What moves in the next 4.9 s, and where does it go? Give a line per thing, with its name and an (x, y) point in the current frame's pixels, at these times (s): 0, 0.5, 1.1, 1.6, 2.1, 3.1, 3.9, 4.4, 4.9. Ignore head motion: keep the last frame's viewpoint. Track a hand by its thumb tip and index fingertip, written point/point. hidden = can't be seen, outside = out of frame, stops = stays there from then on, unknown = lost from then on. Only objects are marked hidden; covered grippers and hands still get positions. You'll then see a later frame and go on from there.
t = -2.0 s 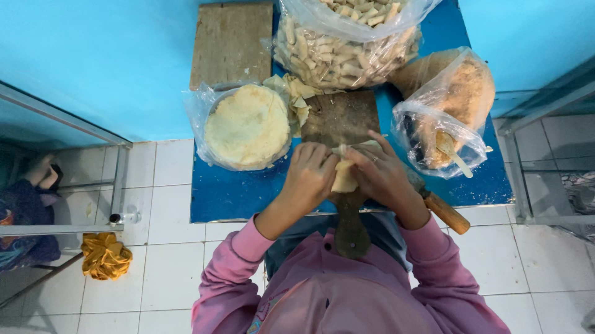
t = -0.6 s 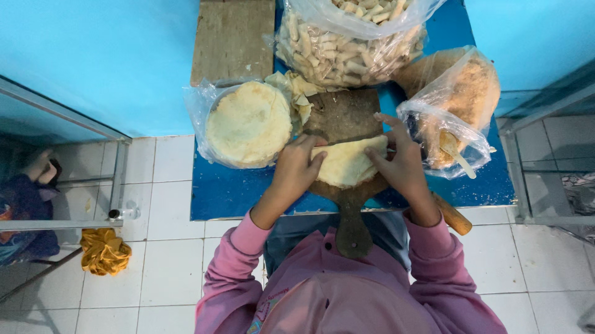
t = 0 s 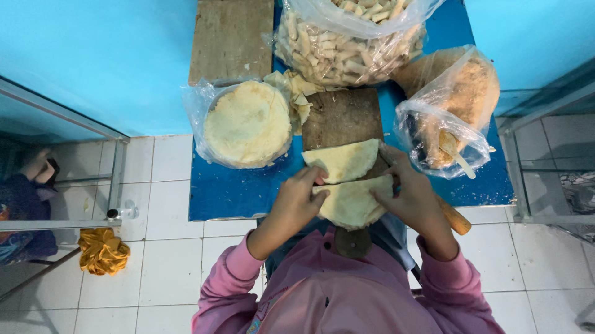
stack of cut pastry wrappers: (351, 199) (342, 164) (353, 164) (353, 201) (354, 203) (347, 174) (349, 172) stops
left hand: (327, 192)/(325, 177) (330, 166)/(326, 146) (340, 171)/(337, 158) (336, 197)/(333, 188) (342, 206)/(340, 184) (338, 168)/(334, 148) (334, 168)/(337, 152) (341, 172)/(342, 157) (333, 165)/(333, 155)
right hand: (374, 191)/(383, 151) (357, 165)/(348, 126) (373, 165)/(375, 118) (368, 192)/(379, 143) (370, 207)/(358, 160) (367, 169)/(356, 117) (362, 170)/(343, 132) (365, 173)/(349, 145) (373, 162)/(380, 122)

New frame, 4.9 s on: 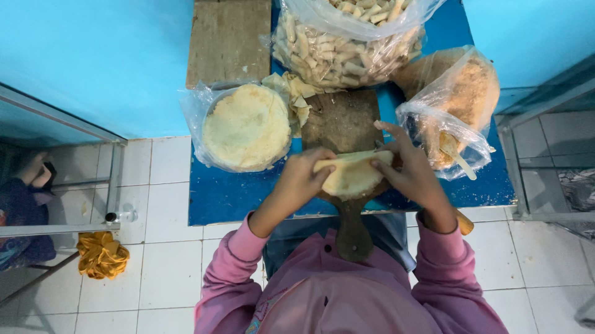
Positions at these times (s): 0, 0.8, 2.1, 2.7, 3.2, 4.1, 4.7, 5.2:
left hand: (333, 168)/(334, 158) (342, 165)/(340, 159) (344, 171)/(337, 154) (347, 173)/(340, 152) (352, 182)/(349, 162) (336, 172)/(337, 158) (335, 183)/(341, 166) (335, 191)/(342, 170)
right hand: (374, 165)/(381, 124) (359, 172)/(353, 136) (361, 174)/(357, 131) (361, 175)/(345, 129) (378, 181)/(356, 135) (359, 167)/(345, 135) (360, 170)/(342, 141) (357, 176)/(333, 143)

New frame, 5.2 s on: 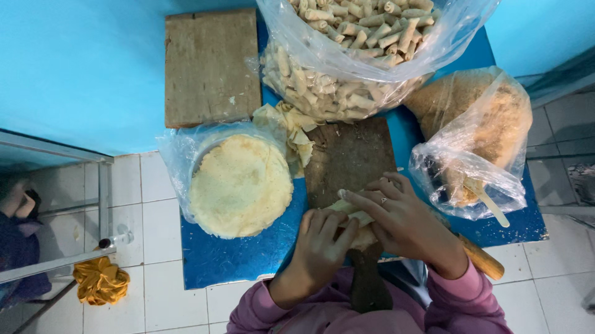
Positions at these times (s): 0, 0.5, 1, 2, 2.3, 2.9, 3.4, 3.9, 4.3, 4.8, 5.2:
knife with wooden handle: (457, 239) (457, 239) (457, 239) (457, 239) (457, 239) (457, 239) (457, 239) (442, 225) (458, 231) (394, 233) (384, 226)
left hand: (348, 241)/(354, 218) (348, 235)/(353, 215) (346, 237)/(351, 222) (347, 256)/(351, 240) (333, 215)/(331, 207) (340, 222)/(339, 211) (348, 226)/(345, 201) (369, 230)/(368, 196) (347, 239)/(348, 207) (357, 239)/(354, 213) (357, 239)/(350, 212)
right hand: (371, 222)/(343, 191) (371, 226)/(349, 203) (389, 229)/(369, 192) (398, 231)/(397, 191) (377, 196)/(381, 157) (369, 216)/(352, 191) (372, 210)/(360, 186) (438, 247)/(448, 210) (472, 260)/(467, 222) (404, 269)/(397, 221) (396, 268)/(383, 221)

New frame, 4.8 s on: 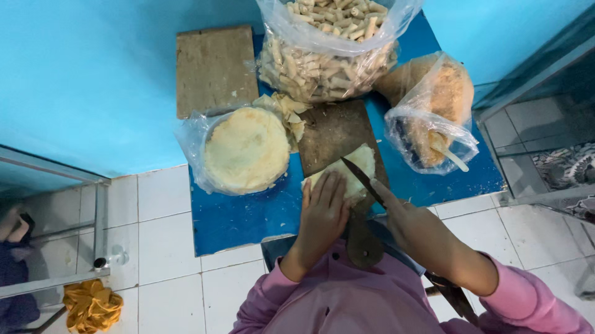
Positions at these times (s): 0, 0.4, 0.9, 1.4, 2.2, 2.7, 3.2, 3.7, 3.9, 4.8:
knife with wooden handle: (379, 198) (363, 195) (356, 193) (352, 190) (362, 203) (353, 194) (352, 182) (365, 196) (374, 194) (383, 207)
left hand: (347, 201)/(343, 178) (347, 201)/(339, 177) (347, 202)/(341, 180) (346, 202)/(340, 180) (347, 202)/(343, 181) (347, 206)/(343, 183) (345, 212)/(344, 193) (344, 215)/(345, 190) (343, 211)/(343, 184) (344, 215)/(347, 189)
right hand: (389, 220)/(379, 179) (382, 222)/(367, 180) (383, 221)/(362, 178) (364, 203)/(355, 173) (393, 233)/(375, 187) (375, 218)/(361, 176) (364, 211)/(354, 170) (376, 228)/(363, 186) (373, 216)/(361, 177) (387, 234)/(370, 194)

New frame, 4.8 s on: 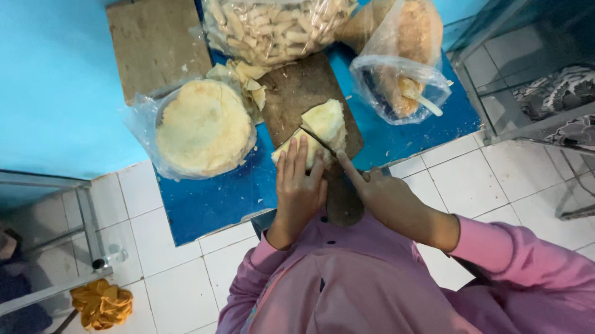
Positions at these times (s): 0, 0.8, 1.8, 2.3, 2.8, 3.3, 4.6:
stack of cut pastry wrappers: (314, 136) (313, 133) (315, 136) (311, 145) (305, 160) (305, 163) (315, 150)
knife with wooden handle: (342, 161) (324, 144) (368, 130) stops
left hand: (322, 177)/(321, 150) (322, 178)/(322, 154) (309, 154)/(288, 138) (303, 170)/(290, 153) (294, 183)/(277, 171) (291, 185)/(279, 173) (293, 160)/(296, 144)
right hand: (368, 189)/(344, 152) (355, 178)/(333, 140) (354, 137)/(336, 109) (340, 134)/(298, 113) (341, 130)/(317, 109) (344, 153)/(310, 134) (331, 173)/(324, 163)

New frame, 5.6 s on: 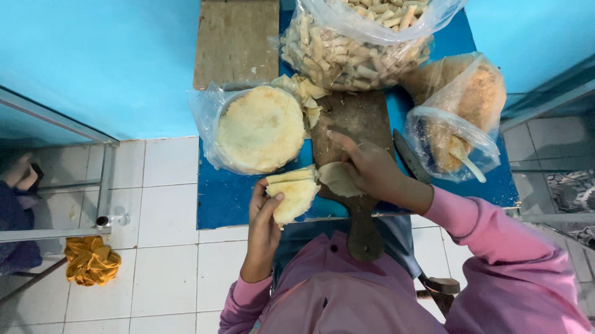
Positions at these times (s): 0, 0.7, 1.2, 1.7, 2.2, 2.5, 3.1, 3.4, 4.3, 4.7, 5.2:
stack of cut pastry wrappers: (296, 193) (327, 201) (334, 184) (331, 111) (329, 112) (344, 105) stops
stack of round pastry wrappers: (260, 129) (260, 129) (260, 129) (260, 129) (261, 126) (263, 119) (259, 123) (260, 116) (341, 134) (382, 172) (363, 177)
left hand: (280, 195)/(277, 177) (308, 190)/(310, 176) (316, 197)/(303, 167) (277, 174)/(258, 150) (264, 162)/(267, 130) (256, 144)/(261, 126) (263, 154)/(253, 123) (244, 137)/(243, 126) (326, 99)/(333, 99) (364, 136)/(372, 137) (343, 161)/(347, 170)
right hand: (344, 166)/(334, 133) (327, 194)/(302, 164) (340, 192)/(328, 132) (328, 111)/(349, 63) (324, 127)/(327, 83) (291, 150)/(263, 112) (283, 118)/(249, 82) (286, 117)/(255, 81) (363, 162)/(394, 185) (418, 162)/(495, 136) (372, 158)/(375, 114)

